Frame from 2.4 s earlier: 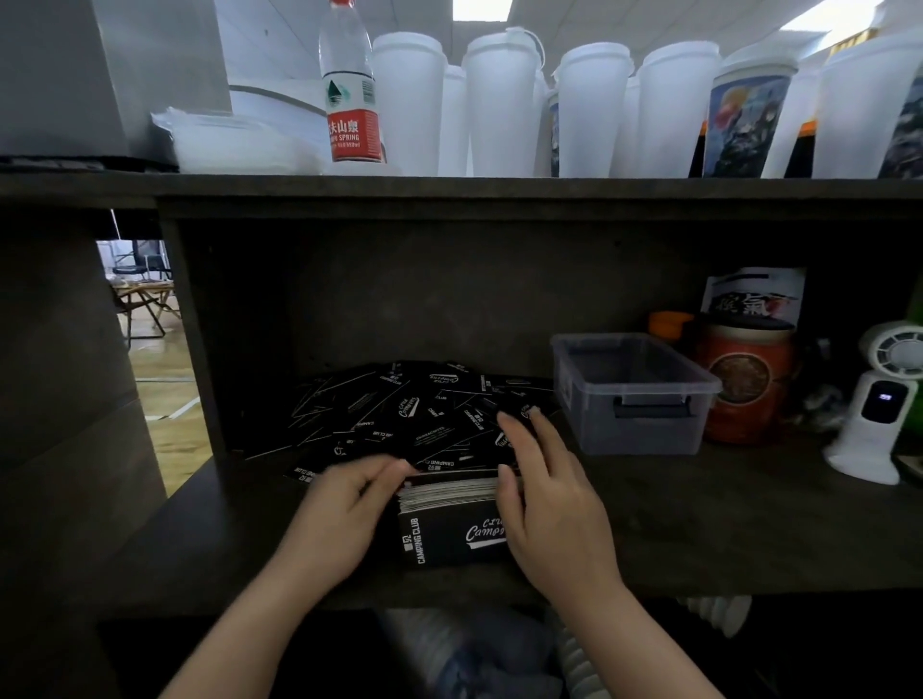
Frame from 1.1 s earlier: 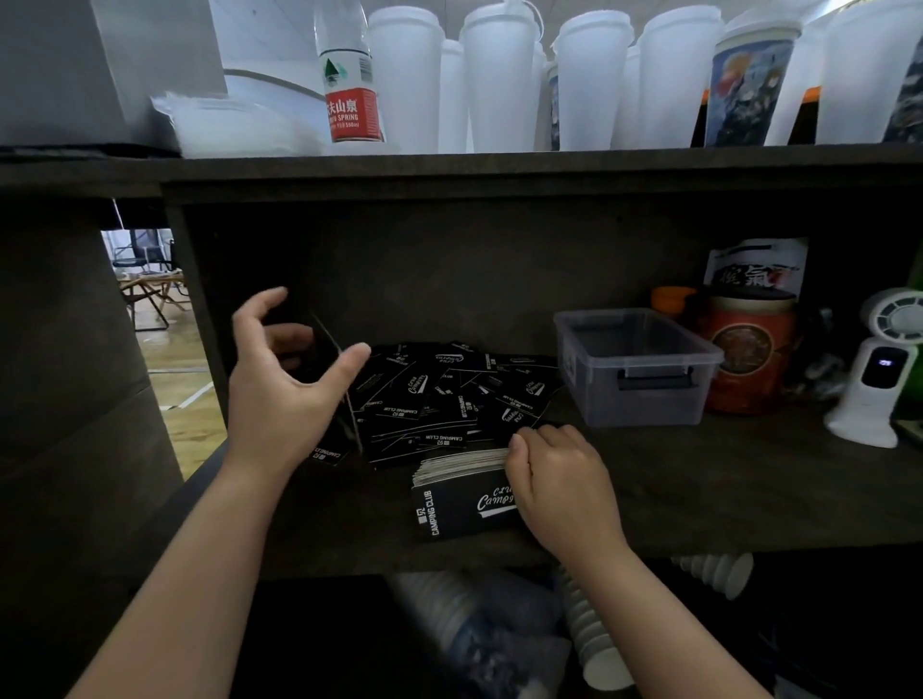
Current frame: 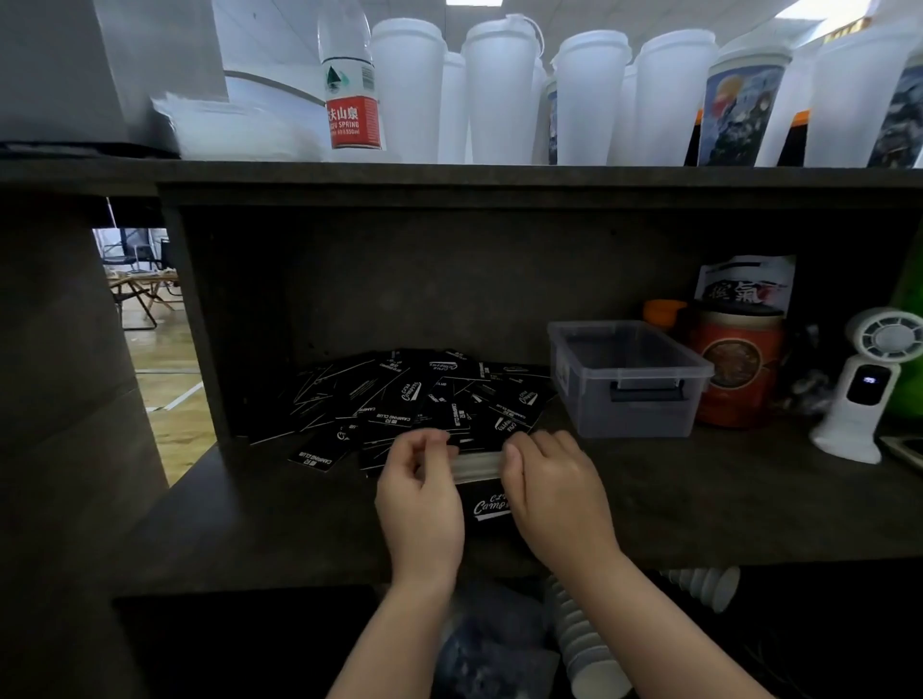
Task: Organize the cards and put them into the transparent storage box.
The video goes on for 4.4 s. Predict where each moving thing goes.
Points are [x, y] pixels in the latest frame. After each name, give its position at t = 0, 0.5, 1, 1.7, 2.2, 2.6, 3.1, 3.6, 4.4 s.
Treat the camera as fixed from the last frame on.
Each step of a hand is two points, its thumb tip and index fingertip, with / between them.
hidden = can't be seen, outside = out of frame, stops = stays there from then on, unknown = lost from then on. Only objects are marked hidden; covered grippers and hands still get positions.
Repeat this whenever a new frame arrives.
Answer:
left hand: [437, 434]/[455, 436] [403, 381]/[393, 388] [384, 400]/[386, 380] [364, 374]/[365, 391] [323, 366]/[324, 354] [416, 437]/[449, 462] [382, 461]/[351, 430] [416, 462]/[445, 468] [389, 437]/[371, 410]
right hand: [518, 442]/[514, 462] [520, 438]/[515, 472] [518, 444]/[505, 450] [518, 440]/[514, 470] [514, 447]/[504, 435] [517, 445]/[504, 456] [518, 446]/[508, 465] [517, 452]/[504, 432] [517, 425]/[505, 461]

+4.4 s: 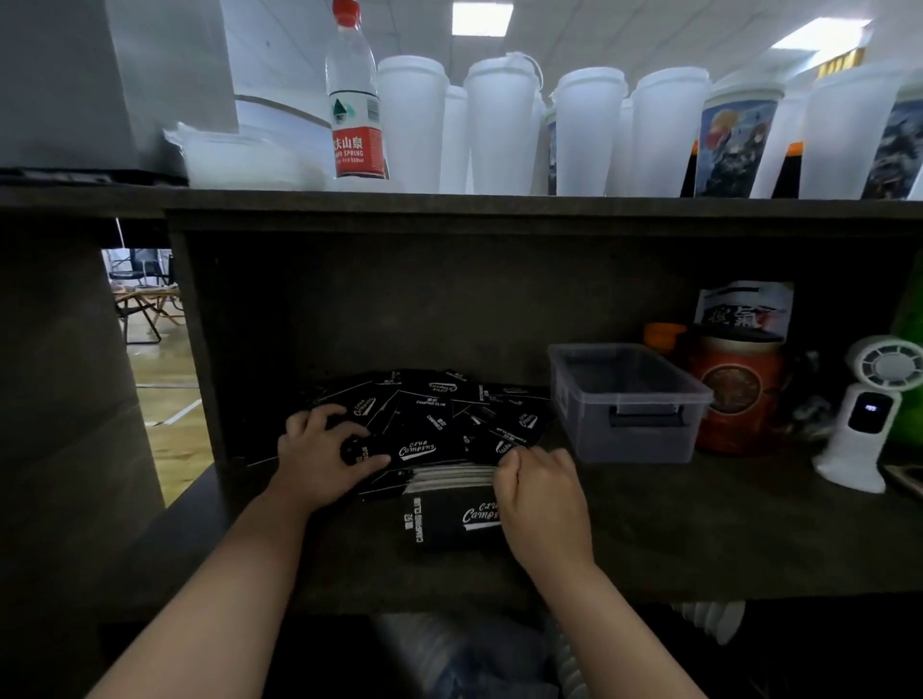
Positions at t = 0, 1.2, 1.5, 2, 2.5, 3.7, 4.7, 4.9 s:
black printed card: hidden hidden hidden hidden [393, 445] [402, 426] hidden hidden
left hand: [387, 461]/[370, 433] [410, 462]/[422, 429] [416, 470]/[444, 449] [423, 455]/[451, 447] [365, 423]/[303, 429] [361, 431]/[367, 424] [424, 466]/[412, 412] [423, 463]/[431, 428]
right hand: [515, 452]/[503, 489] [509, 460]/[497, 461] [509, 465]/[493, 477] [512, 463]/[501, 493] [508, 466]/[501, 496] [516, 466]/[502, 476] [511, 465]/[502, 488] [512, 465]/[503, 489]

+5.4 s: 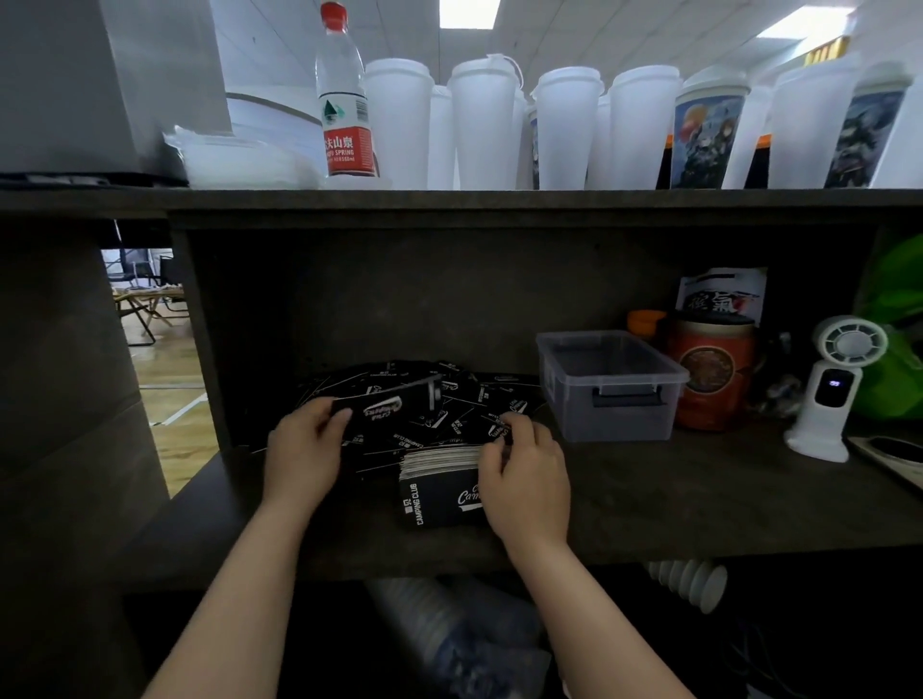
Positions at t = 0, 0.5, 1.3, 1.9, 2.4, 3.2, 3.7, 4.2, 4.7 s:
stack of black cards: [453, 486] [468, 487] [455, 491] [457, 491] [459, 492] [431, 492] [380, 497] stops
black printed card: hidden hidden hidden hidden hidden hidden hidden [507, 402] [479, 415]
left hand: [347, 408]/[355, 416] [400, 445]/[431, 438] [440, 382]/[436, 344] [459, 391]/[458, 388] [488, 418]/[483, 462] [394, 435]/[410, 450] [343, 444]/[342, 479] [343, 443]/[342, 479] [351, 445]/[346, 440]
right hand: [496, 439]/[502, 413] [508, 439]/[513, 418] [517, 444]/[500, 433] [511, 439]/[498, 444] [520, 440]/[499, 432] [495, 448]/[472, 463] [469, 391]/[469, 403] [501, 415]/[502, 407] [528, 417]/[520, 406]

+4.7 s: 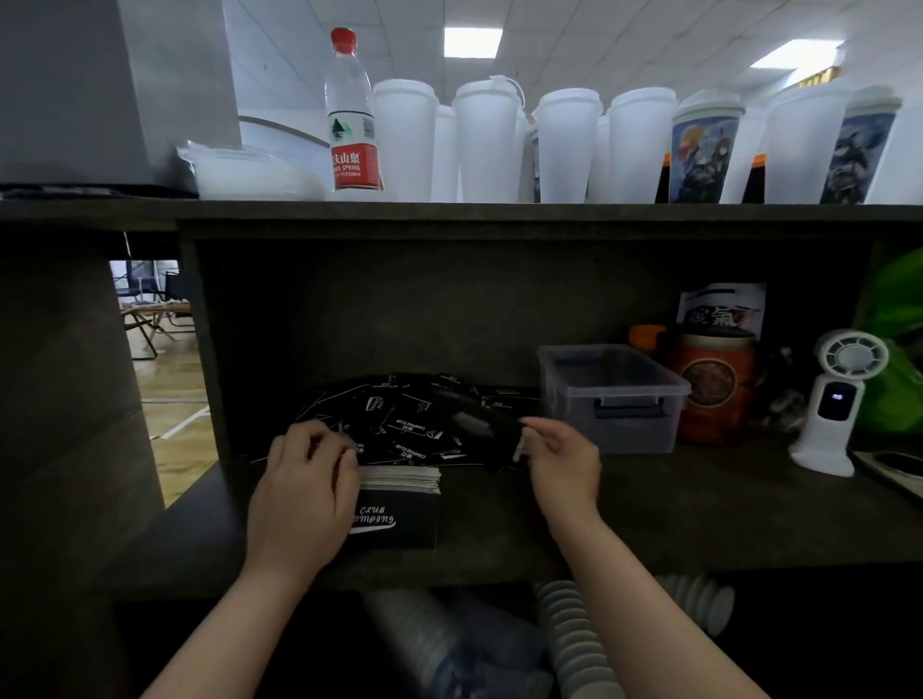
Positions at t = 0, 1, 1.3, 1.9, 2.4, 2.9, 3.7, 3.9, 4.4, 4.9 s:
black printed card: hidden hidden hidden hidden hidden hidden hidden hidden [463, 432] [390, 413]
left hand: [351, 452]/[347, 449] [350, 453]/[347, 486] [367, 450]/[369, 453] [343, 450]/[345, 465] [340, 449]/[343, 481] [343, 451]/[343, 481] [348, 450]/[351, 451] [343, 453]/[342, 481] [347, 453]/[334, 478] [352, 452]/[329, 405]
right hand: [530, 427]/[521, 416] [551, 390]/[545, 380] [442, 460]/[427, 468] [387, 518]/[389, 444] [486, 426]/[520, 420] [504, 434]/[520, 395] [417, 453]/[395, 456] [428, 423]/[407, 420] [450, 435]/[465, 409] [441, 406]/[428, 418]

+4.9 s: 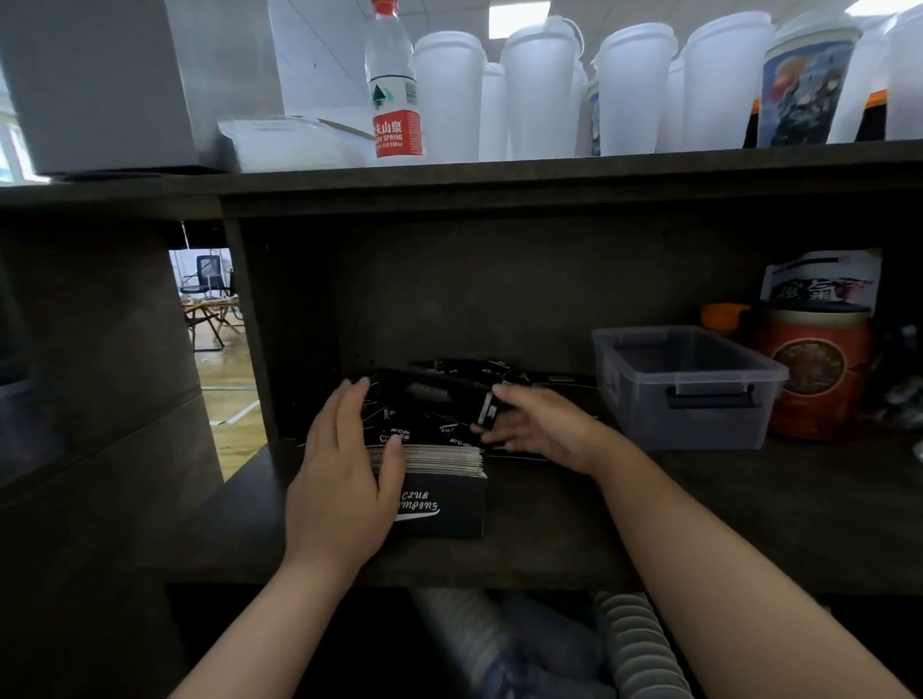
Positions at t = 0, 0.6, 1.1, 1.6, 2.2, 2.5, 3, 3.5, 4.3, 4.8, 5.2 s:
stack of black cards: [424, 491] [422, 494] [420, 493] [419, 494] [420, 492] [419, 491] [401, 487] [398, 492] [410, 501] [500, 483] [487, 481]
black printed card: hidden hidden [526, 412] [537, 386] [433, 428] hidden hidden hidden hidden hidden hidden
left hand: [394, 437]/[370, 387] [390, 437]/[388, 459] [388, 437]/[386, 460] [387, 438]/[386, 461] [389, 437]/[384, 443] [385, 438]/[383, 460] [341, 413]/[359, 409] [335, 445]/[365, 416] [328, 421]/[390, 454] [444, 417]/[476, 446] [445, 406]/[467, 444]
right hand: [488, 390]/[474, 404] [465, 427]/[450, 403] [507, 419]/[543, 410] [568, 380]/[560, 363] [470, 421]/[459, 413] [451, 410]/[431, 448] [464, 435]/[452, 415] [471, 447]/[456, 415] [491, 427]/[458, 441] [546, 403]/[524, 452] [493, 485]/[487, 441]

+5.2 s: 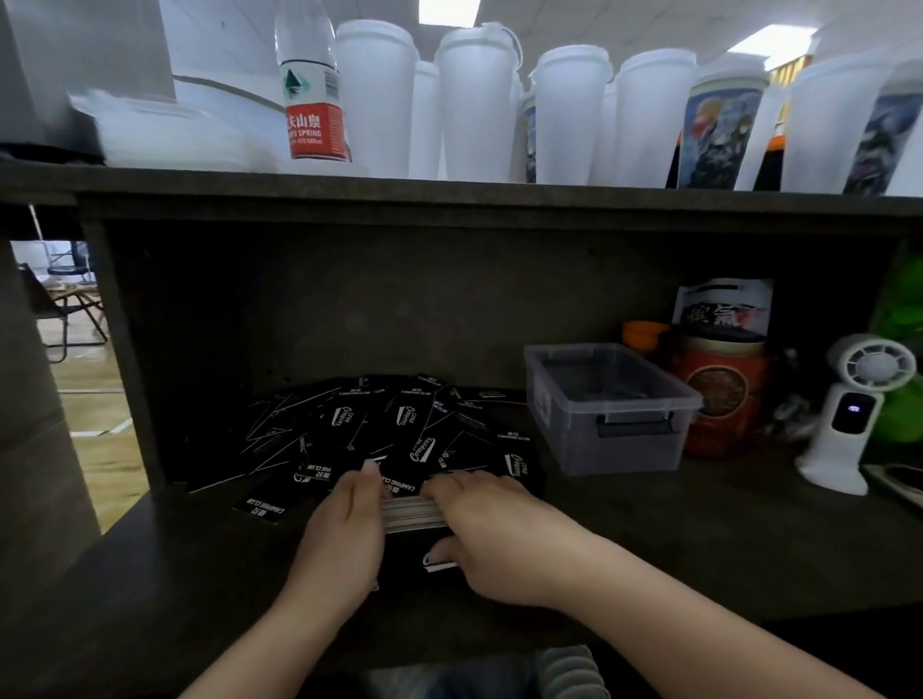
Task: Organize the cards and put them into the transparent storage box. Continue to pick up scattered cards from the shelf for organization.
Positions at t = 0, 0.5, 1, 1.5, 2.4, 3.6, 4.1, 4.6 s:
stack of black cards: [421, 539] [576, 328] [577, 368] [576, 386] [577, 392] hidden hidden hidden
black printed card: hidden hidden hidden hidden hidden [357, 373] [463, 375] [463, 372]
left hand: [373, 453]/[399, 492] [355, 404]/[358, 406] [361, 408]/[369, 411] [362, 409]/[375, 414] [320, 383]/[316, 388] [323, 367]/[334, 362] [412, 449]/[395, 384] [397, 403]/[392, 403]
right hand: [427, 541]/[420, 487] [581, 339]/[582, 308] [583, 367]/[571, 351] [580, 402]/[581, 371] [474, 417]/[474, 429] [440, 417]/[432, 368] [483, 386]/[485, 386] [508, 391]/[497, 391]

